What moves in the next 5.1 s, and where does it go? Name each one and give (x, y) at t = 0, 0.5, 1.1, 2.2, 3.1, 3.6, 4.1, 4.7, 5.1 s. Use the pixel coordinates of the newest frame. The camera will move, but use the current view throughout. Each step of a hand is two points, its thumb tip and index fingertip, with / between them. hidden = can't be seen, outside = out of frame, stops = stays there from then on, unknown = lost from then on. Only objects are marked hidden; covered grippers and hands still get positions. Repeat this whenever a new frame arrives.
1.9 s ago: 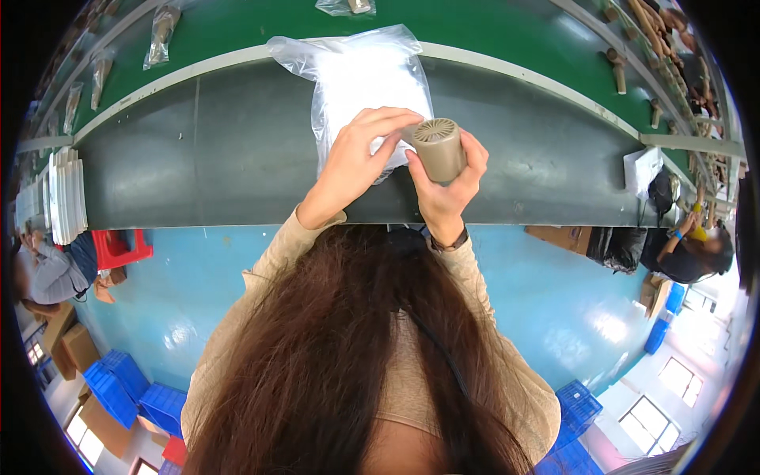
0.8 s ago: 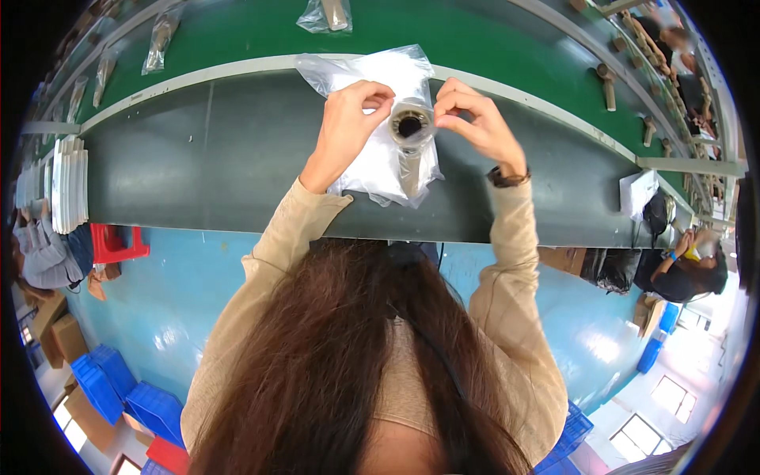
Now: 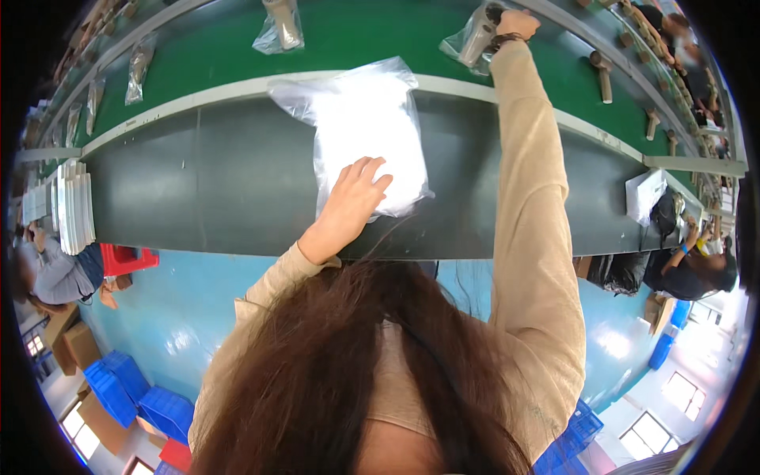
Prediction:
beige handheld fan: (479, 38) (265, 55) stops
beige handheld fan: (602, 75) (602, 75) (585, 47) (467, 253) (458, 247) (442, 233) (437, 208) (404, 191) (396, 174)
clear plastic bag: (471, 44) (251, 60) stops
clear plastic bag: hidden hidden hidden hidden hidden (386, 186) (386, 182) (390, 176) (399, 178)
left hand: (380, 197)/(387, 182) (364, 188)/(364, 181) (371, 191)/(366, 189) (385, 188)/(385, 179) (385, 186)/(384, 181) (396, 185)/(395, 179) (389, 159)/(393, 155) (399, 167)/(400, 161) (377, 116)/(374, 112)
right hand: (525, 14)/(522, 20) (563, 37)/(572, 31) (579, 50)/(583, 41) (495, 214)/(521, 204) (441, 258)/(494, 268) (428, 234)/(477, 243) (423, 214)/(478, 211) (399, 199)/(417, 173) (411, 169)/(425, 120)

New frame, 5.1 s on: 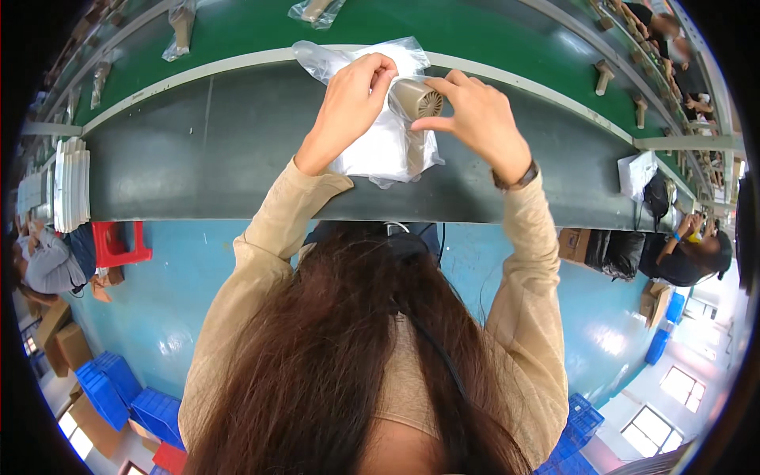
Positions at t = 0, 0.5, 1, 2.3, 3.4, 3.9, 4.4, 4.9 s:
beige handheld fan: (414, 113) (425, 107) (483, 10) outside stops
beige handheld fan: (603, 77) (603, 77) (603, 77) (563, 46) (407, 143) (421, 99) (432, 92) (416, 112)
clear plastic bag: (412, 131) (424, 116) (491, 2) outside stops
clear plastic bag: hidden hidden hidden hidden (407, 125) (419, 114) (431, 110) (418, 132)
left hand: (392, 73)/(389, 71) (421, 72)/(420, 69) (404, 177)/(405, 157) (392, 155)/(392, 150) (410, 107)/(413, 102) (398, 58)/(395, 54) (405, 55)/(400, 50) (420, 75)/(419, 70)
right hand: (421, 127)/(434, 84) (447, 62)/(439, 68) outside (570, 54)/(566, 47) (395, 151)/(422, 117) (415, 111)/(428, 74) (431, 108)/(447, 72) (437, 134)/(439, 123)

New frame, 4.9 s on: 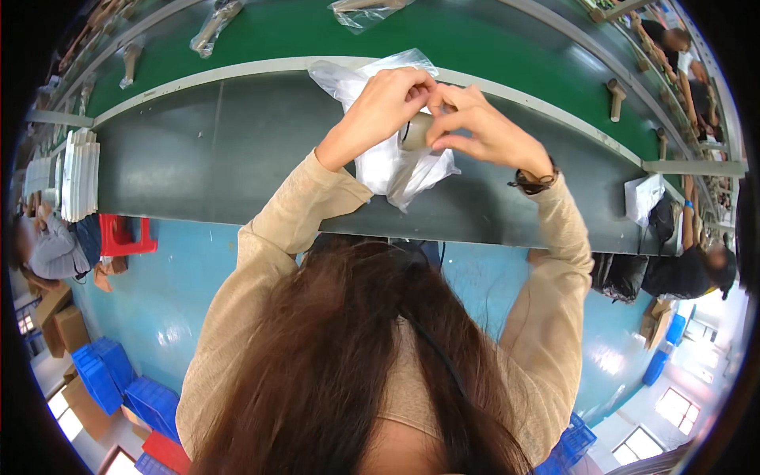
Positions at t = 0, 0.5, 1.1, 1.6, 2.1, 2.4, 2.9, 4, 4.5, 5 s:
beige handheld fan: (417, 137) (432, 131) (437, 137) (423, 117) (437, 142) (403, 146) (389, 148) (407, 153) (472, 95) (451, 5)
clear plastic bag: (422, 152) (443, 145) (450, 145) (432, 127) (446, 154) (405, 154) (390, 164) (407, 163) (468, 102) (448, 13)
left hand: (426, 94)/(426, 88) (429, 90)/(428, 87) (429, 84)/(427, 80) (419, 82)/(417, 78) (437, 88)/(434, 83) (410, 116)/(417, 97) (409, 132)/(405, 109) (402, 118)/(404, 102) (419, 116)/(408, 90) (398, 186)/(392, 168)
right hand: (440, 155)/(442, 144) (449, 134)/(450, 128) (447, 113)/(446, 110) (446, 114)/(426, 92) (454, 131)/(459, 121) (424, 119)/(422, 120) (426, 139)/(425, 134) (444, 107)/(453, 98) (461, 104)/(501, 69) (434, 16)/outside

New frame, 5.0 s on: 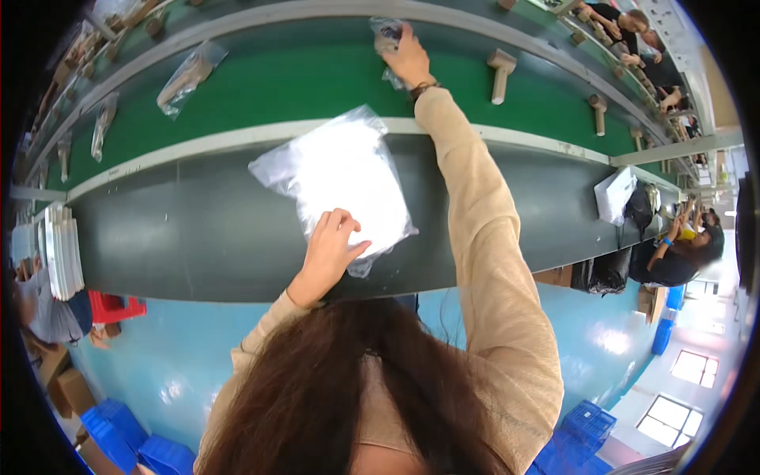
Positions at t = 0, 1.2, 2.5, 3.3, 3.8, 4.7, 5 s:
beige handheld fan: (389, 45) (253, 98) stops
beige handheld fan: (501, 74) (459, 216) (425, 265) (374, 228) (383, 195) (362, 230) (361, 225)
clear plastic bag: (389, 51) (273, 140) stops
clear plastic bag: hidden hidden (361, 229) (367, 236) (383, 209) (369, 239) (368, 233)
left hand: (365, 243)/(355, 227) (379, 241)/(371, 222) (364, 216)/(364, 209) (375, 192)/(373, 184) (356, 131)/(352, 128) (365, 169)/(363, 162) (359, 168)/(356, 163)
right hand: (377, 53)/(403, 24) (491, 194)/(474, 185) (420, 266)/(468, 248) (366, 224)/(385, 183) (395, 183)/(406, 148) (374, 206)/(375, 202) (368, 215)/(376, 206)

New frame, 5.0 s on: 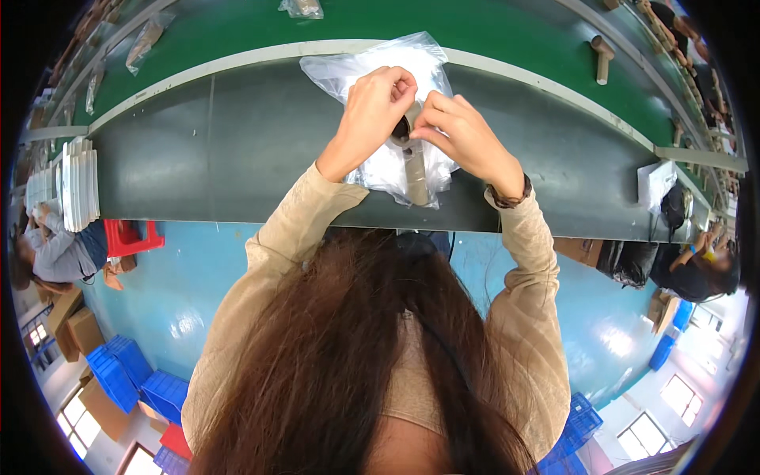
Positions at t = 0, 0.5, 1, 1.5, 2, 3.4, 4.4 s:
beige handheld fan: (411, 145) (412, 165) (479, 63) outside (147, 54) stops
beige handheld fan: (602, 57) (602, 57) (602, 57) (602, 57) (578, 37) (522, 174) (466, 176)
clear plastic bag: (416, 158) (413, 172) (471, 71) outside (147, 56) stops
left hand: (412, 91)/(410, 87) (419, 101)/(417, 93) (405, 112)/(401, 105) (405, 166)/(404, 151) (396, 179)/(395, 168) (410, 153)/(408, 137) (423, 178)/(444, 137)
right hand: (417, 139)/(426, 132) (422, 153)/(428, 141) (498, 20)/(505, 22) outside (559, 33)/(574, 22) (547, 168)/(541, 154) (444, 178)/(500, 167)

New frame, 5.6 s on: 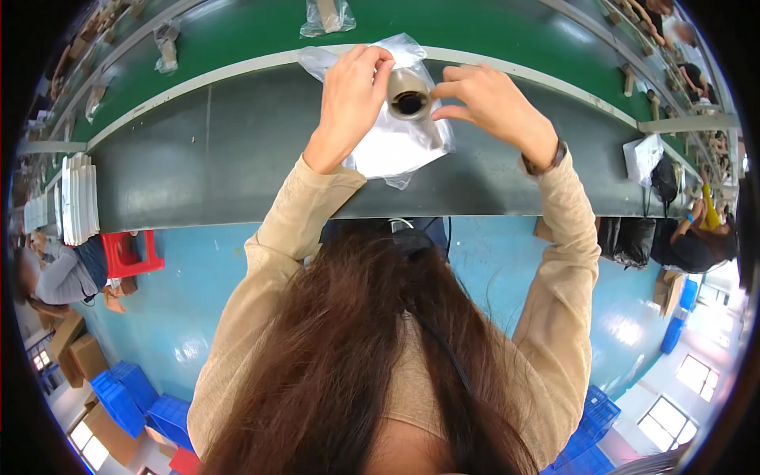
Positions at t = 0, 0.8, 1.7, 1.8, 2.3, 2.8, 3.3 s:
beige handheld fan: (412, 104) (408, 133) (465, 83) (484, 57) (463, 8) outside outside
clear plastic bag: (416, 116) (418, 145) (459, 91) (481, 66) (460, 13) (440, 1) (440, 1)
stack of clear plastic bags: (389, 113) (389, 113) (389, 113) (389, 113) (374, 114) (370, 118) (357, 115)
left hand: (392, 66)/(389, 65) (406, 81)/(403, 81) (407, 72)/(406, 51) (403, 120)/(401, 101) (376, 164)/(372, 131) (348, 135)/(345, 111) (351, 114)/(328, 81)
right hand: (440, 114)/(444, 85) (426, 155)/(427, 144) (495, 34)/(484, 38) (512, 16)/(506, 18) outside (399, 75)/(397, 47) (365, 122)/(364, 83)

